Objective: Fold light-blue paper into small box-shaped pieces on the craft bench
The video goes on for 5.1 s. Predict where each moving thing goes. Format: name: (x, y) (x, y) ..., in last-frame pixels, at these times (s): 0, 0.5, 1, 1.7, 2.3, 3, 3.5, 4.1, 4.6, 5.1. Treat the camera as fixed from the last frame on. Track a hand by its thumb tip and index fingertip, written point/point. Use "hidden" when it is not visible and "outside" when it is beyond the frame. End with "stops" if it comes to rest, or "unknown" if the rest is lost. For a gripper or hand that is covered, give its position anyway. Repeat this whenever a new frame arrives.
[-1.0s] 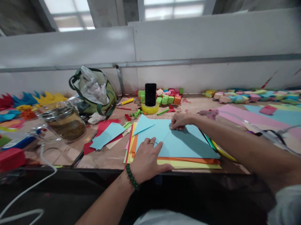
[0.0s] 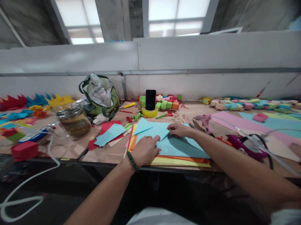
light-blue folded paper: (161, 134) (157, 137) (159, 137) (156, 132) (156, 128) (157, 135) stops
left hand: (160, 149)/(160, 141) (159, 150)/(159, 148) (161, 146)/(156, 140) (156, 129)/(154, 131) unknown
right hand: (167, 134)/(167, 133) (159, 134)/(164, 131) (162, 134)/(167, 133) (161, 121)/(162, 121) (160, 123)/(161, 118) (162, 134)/(162, 128) (164, 140)/(164, 133) (162, 137)/(164, 132) (158, 134)/(164, 130) (154, 125)/(164, 128)

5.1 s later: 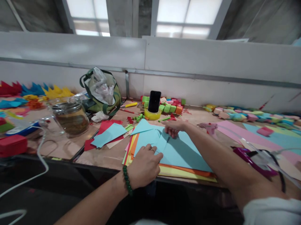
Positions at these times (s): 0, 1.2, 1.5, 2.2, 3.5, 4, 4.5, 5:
light-blue folded paper: (160, 141) (165, 137) (166, 138) (164, 148) (167, 146) (167, 147) (159, 121) (158, 124)
left hand: (157, 163)/(160, 160) (167, 152)/(164, 139) (169, 153)/(160, 124) (154, 144)/(162, 140) (177, 185)/(166, 158) (170, 188)/(166, 159) (161, 120)/(159, 119) (158, 123)/(158, 123)
right hand: (157, 129)/(166, 133) (172, 140)/(165, 129) (174, 147)/(167, 137) (175, 154)/(175, 156) (176, 154)/(176, 137) (177, 148)/(176, 144) (166, 119)/(167, 120) (166, 121)/(168, 115)

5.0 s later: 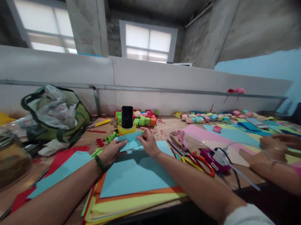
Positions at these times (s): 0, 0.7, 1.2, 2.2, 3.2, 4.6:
light-blue folded paper: (131, 141) (132, 141) (129, 144) (131, 141) (126, 137) (133, 135)
left hand: (131, 141)/(131, 140) (131, 140)/(131, 140) (128, 139)/(125, 133) (127, 140)/(128, 139) (127, 139)/(125, 138) (129, 140)/(128, 140)
right hand: (139, 136)/(141, 129) (141, 134)/(141, 130) (135, 142)/(132, 140) (136, 138)/(137, 138) (139, 138)/(138, 126) (136, 140)/(137, 138)

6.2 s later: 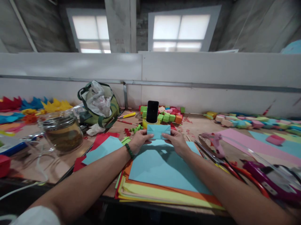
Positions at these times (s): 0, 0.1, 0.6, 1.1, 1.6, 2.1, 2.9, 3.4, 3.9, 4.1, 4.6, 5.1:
light-blue folded paper: (159, 132) (158, 132) (157, 133) (157, 134) (157, 137) (157, 133) (155, 133) (155, 134) (156, 135) (159, 136) (163, 140) (165, 140)
left hand: (157, 134)/(154, 134) (156, 133)/(153, 135) (156, 134)/(152, 135) (155, 135)/(153, 135) (152, 134)/(151, 133) (151, 132)/(152, 134) (151, 130)/(150, 134) (152, 132)/(149, 134) (154, 133)/(152, 137) (160, 137)/(157, 142) (161, 137)/(159, 142) (161, 135)/(160, 140)
right hand: (161, 134)/(163, 132) (161, 134)/(163, 133) (160, 134)/(162, 136) (162, 137)/(162, 134) (163, 138)/(160, 136) (165, 138)/(160, 134) (165, 144)/(156, 140) (166, 145)/(156, 143) (162, 140)/(161, 136) (157, 144)/(158, 142) (160, 145)/(161, 147) (161, 141)/(163, 145)

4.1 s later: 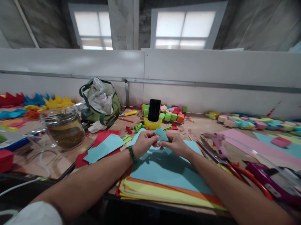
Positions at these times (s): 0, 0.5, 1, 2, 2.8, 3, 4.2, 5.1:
light-blue folded paper: (161, 135) (166, 139) (167, 139) (166, 139) (164, 138) (166, 139) (160, 137) (160, 131)
left hand: (162, 136)/(159, 141) (163, 136)/(161, 141) (164, 134)/(162, 139) (162, 136)/(161, 140) (163, 135)/(161, 141) (163, 136)/(161, 141) (157, 131)/(151, 137) (154, 129)/(149, 133)
right hand: (159, 142)/(160, 141) (162, 143)/(163, 146) (163, 140)/(165, 144) (161, 143)/(163, 145) (162, 140)/(160, 143) (161, 141)/(162, 145) (162, 140)/(160, 137) (167, 134)/(165, 125)

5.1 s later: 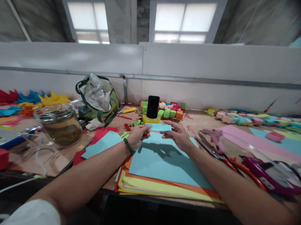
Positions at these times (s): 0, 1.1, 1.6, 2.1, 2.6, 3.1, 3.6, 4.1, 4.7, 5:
light-blue folded paper: (159, 128) (158, 130) (163, 140) (166, 142) (168, 146) (161, 135) (161, 137) (155, 132) stops
left hand: (153, 126)/(148, 130) (155, 130)/(151, 132) (160, 140)/(156, 142) (164, 136)/(160, 140) (164, 139)/(161, 143) (154, 130)/(153, 134) (159, 133)/(155, 137) (154, 129)/(150, 132) (159, 133)/(156, 138) (159, 136)/(157, 140)
right hand: (165, 131)/(163, 122) (164, 131)/(163, 125) (160, 135)/(160, 136) (162, 133)/(162, 133) (162, 129)/(168, 137) (158, 140)/(158, 140) (157, 143)/(157, 143) (158, 138)/(159, 140) (159, 137)/(158, 138) (159, 134)/(159, 138)

